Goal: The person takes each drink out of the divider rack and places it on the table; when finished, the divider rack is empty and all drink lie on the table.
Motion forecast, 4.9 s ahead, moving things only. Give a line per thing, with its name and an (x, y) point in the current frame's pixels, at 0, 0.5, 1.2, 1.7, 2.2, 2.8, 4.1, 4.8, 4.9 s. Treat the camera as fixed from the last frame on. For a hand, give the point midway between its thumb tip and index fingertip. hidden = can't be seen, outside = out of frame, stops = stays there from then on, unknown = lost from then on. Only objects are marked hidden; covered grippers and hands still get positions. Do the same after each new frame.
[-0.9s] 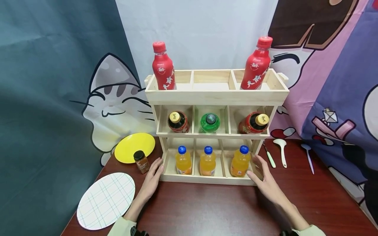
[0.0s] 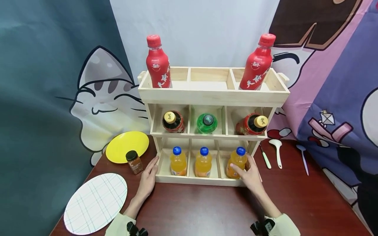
orange soda bottle with blue cap: (237, 163) (240, 162) (267, 154) (295, 158) (327, 170) stops
right hand: (236, 160) (239, 157) (269, 149) (300, 151) (335, 163) (342, 162) (213, 162) (200, 162) (201, 160)

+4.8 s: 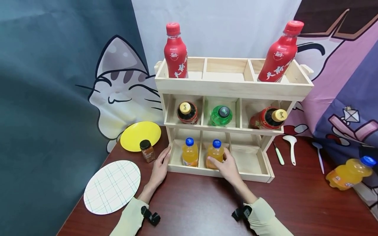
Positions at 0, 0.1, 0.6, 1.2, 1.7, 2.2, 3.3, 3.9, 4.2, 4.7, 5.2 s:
orange soda bottle with blue cap: (215, 155) (216, 154) (232, 154) (278, 155) (310, 162) (323, 166) (320, 161) stops
right hand: (212, 154) (213, 153) (231, 150) (277, 151) (313, 158) (326, 162) (319, 145) (233, 149) (209, 150) (189, 149) (190, 148)

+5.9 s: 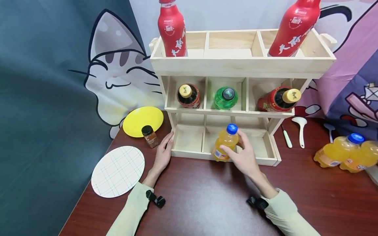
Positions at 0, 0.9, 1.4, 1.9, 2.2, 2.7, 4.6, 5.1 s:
orange soda bottle with blue cap: (225, 144) (308, 141) (312, 146) stops
right hand: (227, 138) (315, 134) (322, 137) (323, 128) (304, 118) (279, 99) unknown

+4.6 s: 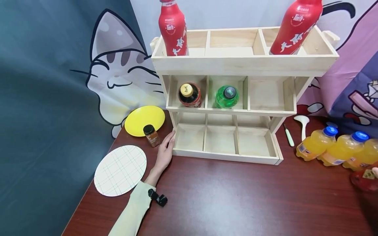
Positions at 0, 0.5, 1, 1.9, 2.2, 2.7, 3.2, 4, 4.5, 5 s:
green soda bottle: (227, 97) (227, 97) (227, 97) (227, 97) (227, 97) (244, 108) (283, 145) (346, 166) (349, 167) (341, 171)

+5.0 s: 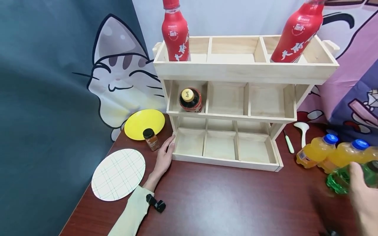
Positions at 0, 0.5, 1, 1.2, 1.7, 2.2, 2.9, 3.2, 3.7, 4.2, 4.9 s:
dark bottle with red label and gold cap: (190, 100) (190, 100) (190, 100) (187, 100) (207, 100) (261, 142) (322, 166) (322, 169) (316, 181) stops
right hand: (369, 159) (237, 132) (188, 100) (182, 99) (203, 98) (264, 133) (327, 160) (327, 162) (348, 141) (252, 73) (168, 30)

